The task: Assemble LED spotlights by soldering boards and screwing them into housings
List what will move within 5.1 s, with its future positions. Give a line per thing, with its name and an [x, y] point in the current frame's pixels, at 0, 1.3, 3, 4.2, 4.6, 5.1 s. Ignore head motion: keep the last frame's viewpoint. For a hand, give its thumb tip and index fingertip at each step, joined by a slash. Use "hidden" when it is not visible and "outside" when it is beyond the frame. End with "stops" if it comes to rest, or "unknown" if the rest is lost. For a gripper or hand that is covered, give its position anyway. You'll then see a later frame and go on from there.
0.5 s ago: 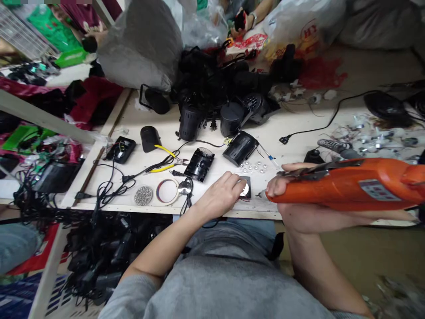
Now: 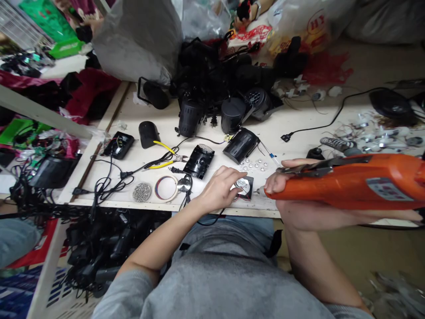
orange electric screwdriver: [349, 183] [298, 164] hidden [290, 152] [269, 145] [331, 162]
left hand: [240, 187]/[248, 177] [249, 189]/[245, 180] [247, 189]/[240, 172] [249, 192]/[240, 179] [251, 189]/[238, 181] [243, 187]/[240, 176]
right hand: [411, 223]/[294, 166] [344, 193]/[264, 158] unknown

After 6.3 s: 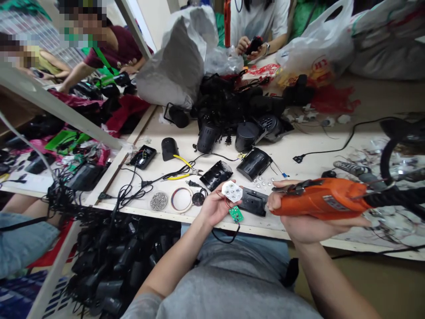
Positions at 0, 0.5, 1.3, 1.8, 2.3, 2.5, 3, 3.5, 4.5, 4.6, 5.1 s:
orange electric screwdriver: [319, 198] [359, 183] [345, 151] [345, 151] [345, 151] [345, 151] [358, 158] [420, 228] outside outside outside
white LED board with motor: [232, 191] [242, 198] [256, 202] stops
black round perforated disc: [198, 198] [198, 198] [198, 198] [198, 198] [198, 200] [198, 199] [221, 199] [244, 206] [309, 217] stops
left hand: [229, 194]/[234, 182] [241, 206]/[243, 189] [265, 207]/[254, 194] [253, 217]/[253, 204] [195, 205]/[203, 190] [198, 202]/[203, 190] [227, 208]/[224, 187] [248, 217]/[245, 198] [317, 219]/[312, 223] [318, 219]/[313, 223] [319, 218]/[307, 220]
right hand: [380, 224]/[281, 189] [414, 202]/[316, 174] unknown

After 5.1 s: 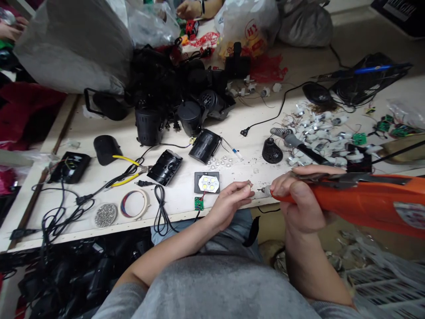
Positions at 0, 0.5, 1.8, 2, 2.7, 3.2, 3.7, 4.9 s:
orange electric screwdriver: [355, 198] [315, 179] hidden hidden hidden hidden hidden [267, 216]
black round perforated disc: [250, 188] [241, 204] [245, 216] [242, 215] [239, 212] [238, 211] [239, 214] [238, 216]
left hand: [253, 188]/[250, 190] [244, 204]/[245, 206] [256, 233]/[249, 206] [253, 232]/[248, 206] [251, 229]/[244, 204] [250, 226]/[244, 204] [251, 230]/[246, 205] [248, 231]/[244, 206]
right hand: [292, 180]/[296, 172] [270, 169]/[272, 166] [329, 215]/[327, 192] [314, 219]/[310, 194] [291, 209]/[287, 188] [287, 209]/[284, 188] [290, 216]/[287, 193] [274, 209]/[275, 189]

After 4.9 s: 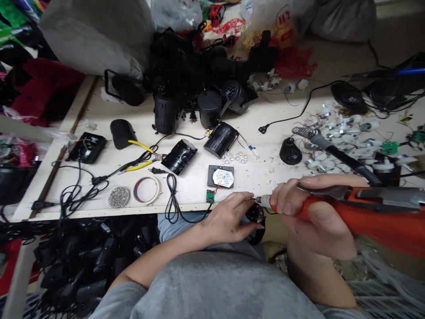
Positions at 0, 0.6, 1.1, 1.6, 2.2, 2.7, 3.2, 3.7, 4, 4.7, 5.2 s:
orange electric screwdriver: [352, 211] [334, 175] [322, 166] [282, 159] [265, 155] [266, 153] [261, 157] [263, 153] [277, 149] [281, 127] [281, 127]
white LED board with motor: [223, 178] [225, 179] [224, 178] [218, 179] [220, 180] [220, 181] [219, 181] [220, 180] [220, 179] [204, 177] [191, 189]
small green circuit board: [211, 196] hidden hidden hidden hidden hidden hidden hidden hidden [206, 198] [195, 208]
black round perforated disc: [254, 213] [221, 179] [223, 177] [221, 177] [224, 179] [225, 179] [225, 179] [225, 178] [226, 178] [203, 174] hidden
left hand: [262, 229]/[260, 203] [232, 187]/[226, 168] [233, 186]/[227, 168] [232, 185]/[226, 168] [233, 186]/[228, 169] [233, 187]/[229, 169] [229, 186]/[224, 172] [231, 186]/[225, 171] [232, 188]/[225, 170] [215, 184]/[202, 180] [194, 176]/[194, 189]
right hand: [317, 208]/[317, 187] [286, 170]/[290, 159] [401, 208]/[292, 142] [288, 168]/[252, 135] [265, 165]/[236, 139] [278, 171]/[233, 141] [305, 176]/[227, 150] [294, 179]/[233, 145] [303, 156]/[246, 132] [227, 184]/[224, 180] [209, 189]/[194, 185]

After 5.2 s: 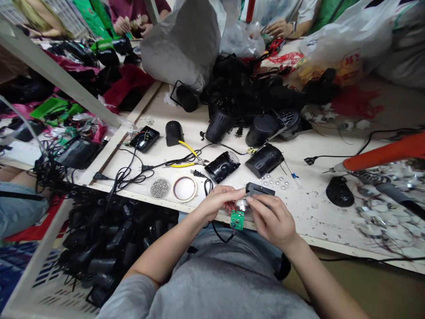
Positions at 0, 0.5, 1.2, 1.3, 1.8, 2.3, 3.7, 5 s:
white LED board with motor: [242, 201] [250, 186] [228, 179] stops
small green circuit board: [237, 220] [244, 207] [240, 197] [240, 197] [238, 198] [239, 198] [239, 194] [242, 191]
black open housing half: [222, 167] [224, 165] [220, 185] [220, 185] [221, 187] [222, 186] [221, 184] [225, 185]
left hand: [250, 190]/[237, 201] [226, 178]/[219, 172] [228, 196]/[212, 173] [228, 196]/[212, 172] [229, 198]/[213, 173] [231, 197]/[216, 173] [231, 198]/[213, 178] [231, 193]/[222, 175]
right hand: [255, 206]/[246, 199] [259, 190]/[261, 191] [232, 179]/[241, 181] [231, 179]/[239, 181] [231, 182]/[236, 185] [233, 182]/[236, 184] [233, 179]/[234, 180] [232, 175]/[237, 179]

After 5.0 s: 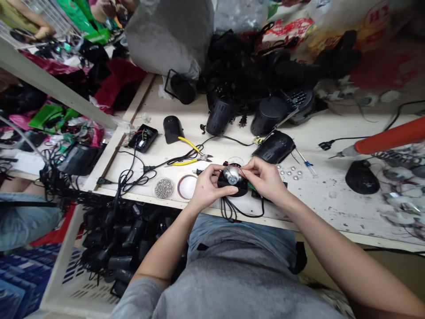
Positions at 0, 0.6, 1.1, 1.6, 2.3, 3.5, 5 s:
small green circuit board: [251, 186] [252, 183] [254, 181] [254, 182] [233, 185] [238, 184] [235, 183]
black open housing half: [231, 180] [230, 177] [233, 173] [234, 171] [233, 169] [236, 170] [231, 169]
left hand: [239, 189]/[227, 170] [237, 187]/[226, 165] [241, 187]/[227, 165] [239, 189]/[230, 163] [236, 187]/[236, 167] [234, 189]/[232, 185] [232, 186]/[230, 190]
right hand: [239, 170]/[244, 173] [243, 164]/[239, 169] [248, 167]/[240, 168] [250, 186]/[257, 171] [239, 183]/[237, 185] [246, 197]/[250, 176] [238, 179]/[240, 184]

